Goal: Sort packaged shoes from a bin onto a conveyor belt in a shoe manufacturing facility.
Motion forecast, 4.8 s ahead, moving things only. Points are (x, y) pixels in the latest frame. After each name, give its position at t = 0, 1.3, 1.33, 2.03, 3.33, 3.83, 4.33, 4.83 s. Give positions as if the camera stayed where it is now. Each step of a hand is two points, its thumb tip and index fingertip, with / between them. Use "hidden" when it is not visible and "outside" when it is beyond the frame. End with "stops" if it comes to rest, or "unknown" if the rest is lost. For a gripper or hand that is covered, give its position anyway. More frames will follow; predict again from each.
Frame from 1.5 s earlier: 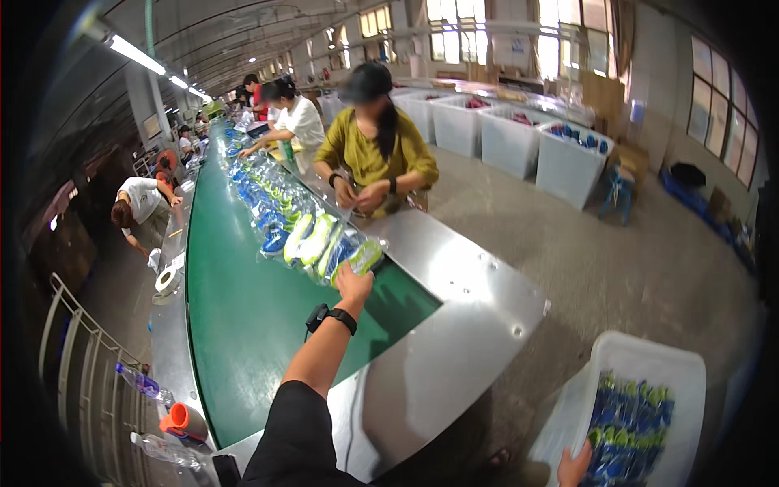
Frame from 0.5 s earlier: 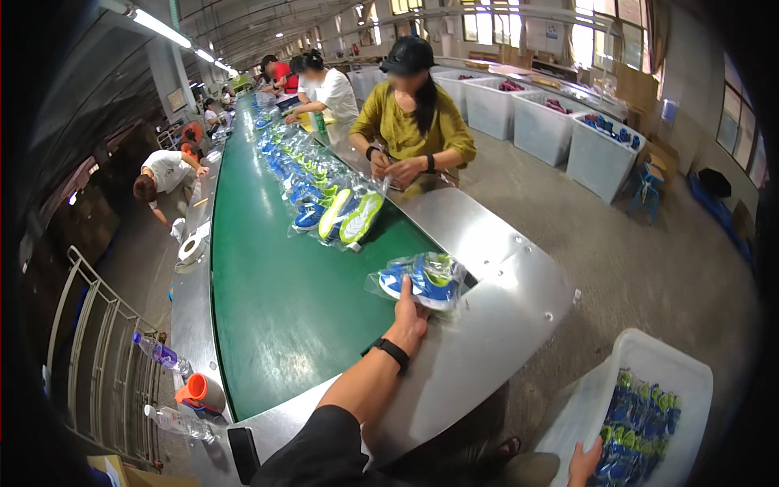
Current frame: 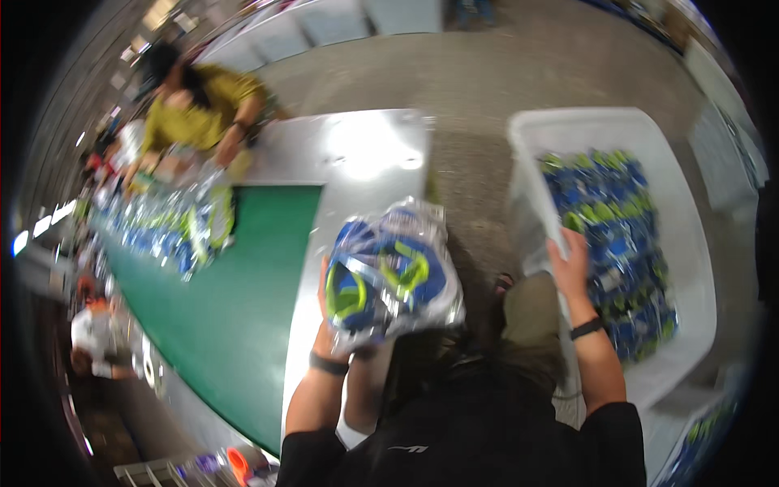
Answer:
bagged pair of blue and lime shoes: (389, 278) (641, 314) (640, 313) (636, 333) stops
bagged pair of blue and lime shoes: (213, 217) (213, 217) (213, 217) (213, 217) (249, 225) (288, 235) (373, 251) (490, 345)
left hand: (324, 260)/(367, 247) (370, 264)/(392, 262) (369, 264)/(391, 262) (363, 266)/(383, 258) (289, 247)/(257, 243) (264, 250)/(279, 238) (312, 257)/(349, 239) (456, 305)/(479, 328)
right hand: (549, 245)/(560, 231) (655, 342)/(654, 328) (655, 343)/(655, 329) (577, 325)/(575, 329) (568, 280)/(577, 272) (571, 283)/(581, 276) (578, 280)/(585, 267) (544, 333)/(529, 309)

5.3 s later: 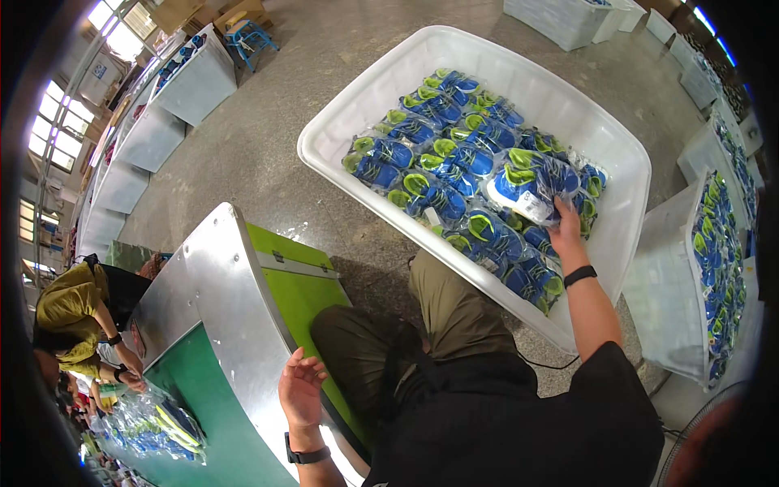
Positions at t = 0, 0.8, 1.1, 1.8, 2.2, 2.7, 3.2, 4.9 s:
bagged pair of blue and lime shoes: (529, 185) (498, 196) stops
bagged pair of blue and lime shoes: (177, 421) (177, 421) (177, 421) (177, 421) (184, 423) (207, 431) (206, 420) (361, 415)
left hand: (285, 368)/(302, 351) (269, 371)/(278, 360) (223, 399)/(229, 390) (232, 406)/(235, 400) (194, 412)/(185, 423) (216, 418)/(220, 402) (223, 439)/(219, 422) (307, 387)/(343, 375)
right hand: (557, 197)/(557, 189) (547, 199)/(554, 203) (498, 181)/(501, 168) (445, 208)/(445, 193) (436, 214)/(439, 202) (432, 214)/(435, 202) (442, 211)/(439, 197) (363, 321)/(351, 322)

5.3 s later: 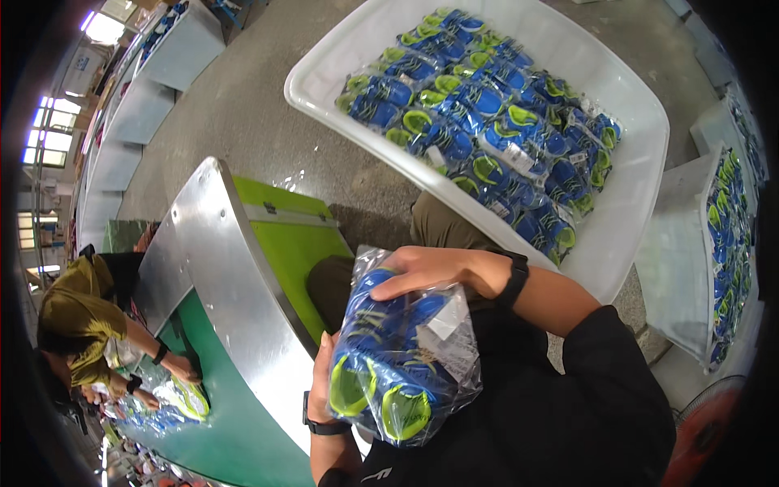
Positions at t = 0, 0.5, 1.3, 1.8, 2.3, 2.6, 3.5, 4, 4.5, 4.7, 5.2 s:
bagged pair of blue and lime shoes: (404, 351) (545, 105) (520, 103) (530, 90) (530, 90) (530, 90) (530, 90) (530, 90) (530, 90) hidden hidden
bagged pair of blue and lime shoes: (185, 396) (185, 396) (185, 396) (185, 396) (185, 396) (196, 385) (255, 331) (381, 303) (418, 272) (478, 155) (552, 80)
left hand: (320, 334)/(360, 325) (254, 336)/(265, 327) (260, 341)/(263, 339) (249, 335)/(253, 324) (197, 372)/(191, 377) (184, 340)/(172, 345) (273, 363)/(273, 340) (322, 300)/(359, 288) (331, 304)/(374, 292) (314, 315)/(346, 299) (302, 329)/(326, 313)
right hand: (378, 293)/(373, 300) (590, 101)/(574, 104) (527, 116)/(531, 108) (462, 113)/(457, 95) (408, 194)/(408, 161) (405, 185)/(406, 156) (403, 181)/(407, 168) (388, 239)/(377, 254) (453, 202)/(437, 205) (540, 125)/(526, 123) (558, 112)/(555, 114)

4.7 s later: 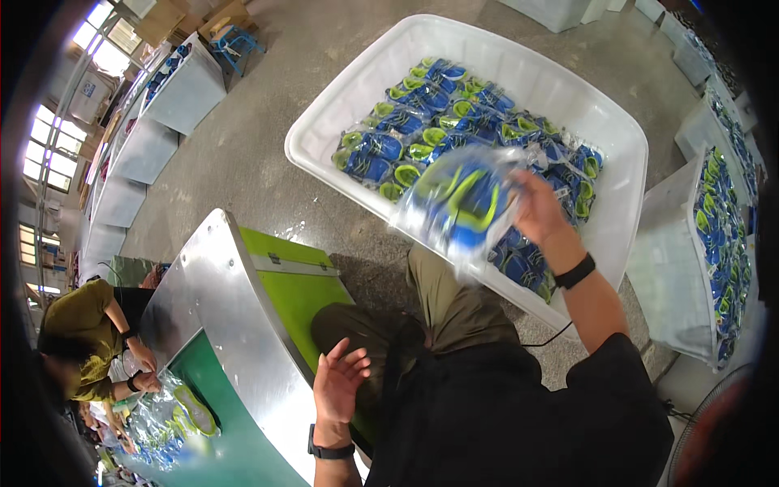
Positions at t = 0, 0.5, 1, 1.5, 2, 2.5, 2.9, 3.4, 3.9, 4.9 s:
bagged pair of blue and lime shoes: (460, 205) (526, 119) stops
bagged pair of blue and lime shoes: hidden hidden (180, 450) (180, 450) (180, 450) (191, 456) outside (268, 482) (197, 446) (193, 425)
left hand: (318, 355)/(347, 341) (307, 369)/(329, 355) (277, 370)/(288, 355) (225, 401)/(230, 391) (214, 445)/(222, 451) (228, 436)/(230, 434) (305, 455)/(309, 458) (272, 454)/(256, 450) (180, 450)/(181, 443) (270, 473)/(294, 450)
right hand: (514, 171)/(502, 171) (536, 151)/(534, 154) (424, 210)/(420, 197) (425, 210)/(420, 189) (423, 209)/(422, 187) (409, 220)/(414, 195) (282, 320)/(271, 310) (254, 399)/(252, 389) (149, 333)/(153, 335) (283, 418)/(268, 422)

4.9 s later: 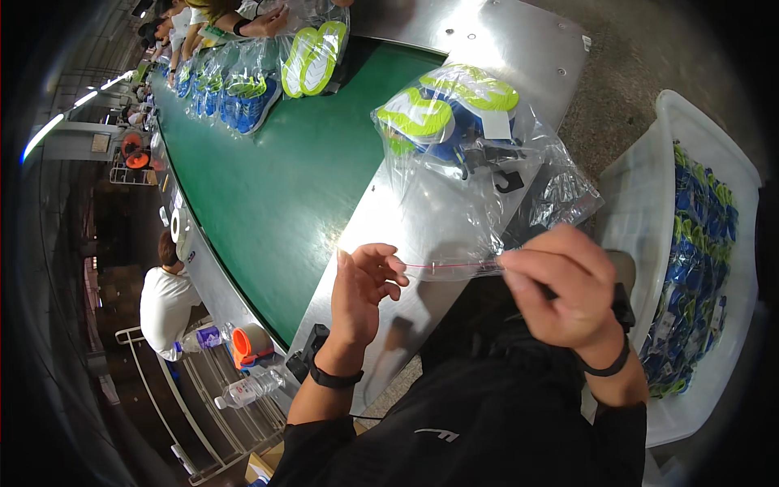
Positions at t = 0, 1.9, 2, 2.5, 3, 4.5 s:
bagged pair of blue and lime shoes: (456, 128) (457, 131) (465, 131) (463, 208) (460, 208) (697, 382)
left hand: (336, 251)/(389, 256) (403, 240)/(395, 218) (406, 249)/(403, 243) (389, 192)/(391, 215) (385, 188)/(387, 172) (561, 303)/(566, 298)
right hand: (516, 265)/(512, 254) (566, 202)/(564, 165) (562, 202)/(561, 184) (529, 166)/(529, 179) (515, 185)/(512, 168) (689, 441)/(682, 450)

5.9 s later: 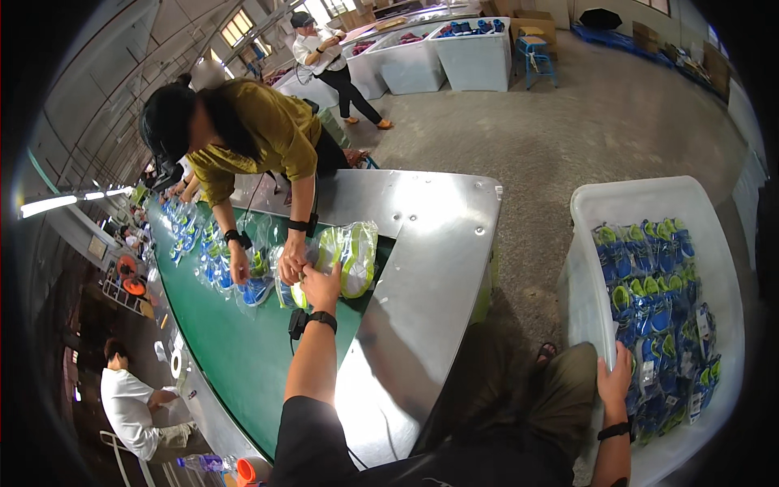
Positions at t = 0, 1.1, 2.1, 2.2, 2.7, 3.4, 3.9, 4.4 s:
bagged pair of blue and lime shoes: (347, 258) (344, 259) (417, 288) (425, 296) (519, 367) hidden hidden hidden
bagged pair of blue and lime shoes: (292, 282) (292, 282) (292, 282) (292, 282) (292, 282) (292, 282) (333, 299) (341, 301)
left hand: (338, 264)/(308, 265) (345, 297)/(332, 285) (402, 308)/(391, 286) (412, 315)/(404, 292) (455, 356)/(457, 338) (422, 346)/(426, 340) (320, 294)/(305, 286) (332, 306)/(339, 311)
right hand: (606, 361)/(621, 343) (602, 362)/(620, 343) (602, 355)/(618, 338) (572, 349)/(589, 330) (595, 375)/(591, 350) (650, 396)/(647, 392) (613, 356)/(623, 342) (615, 353)/(624, 340)

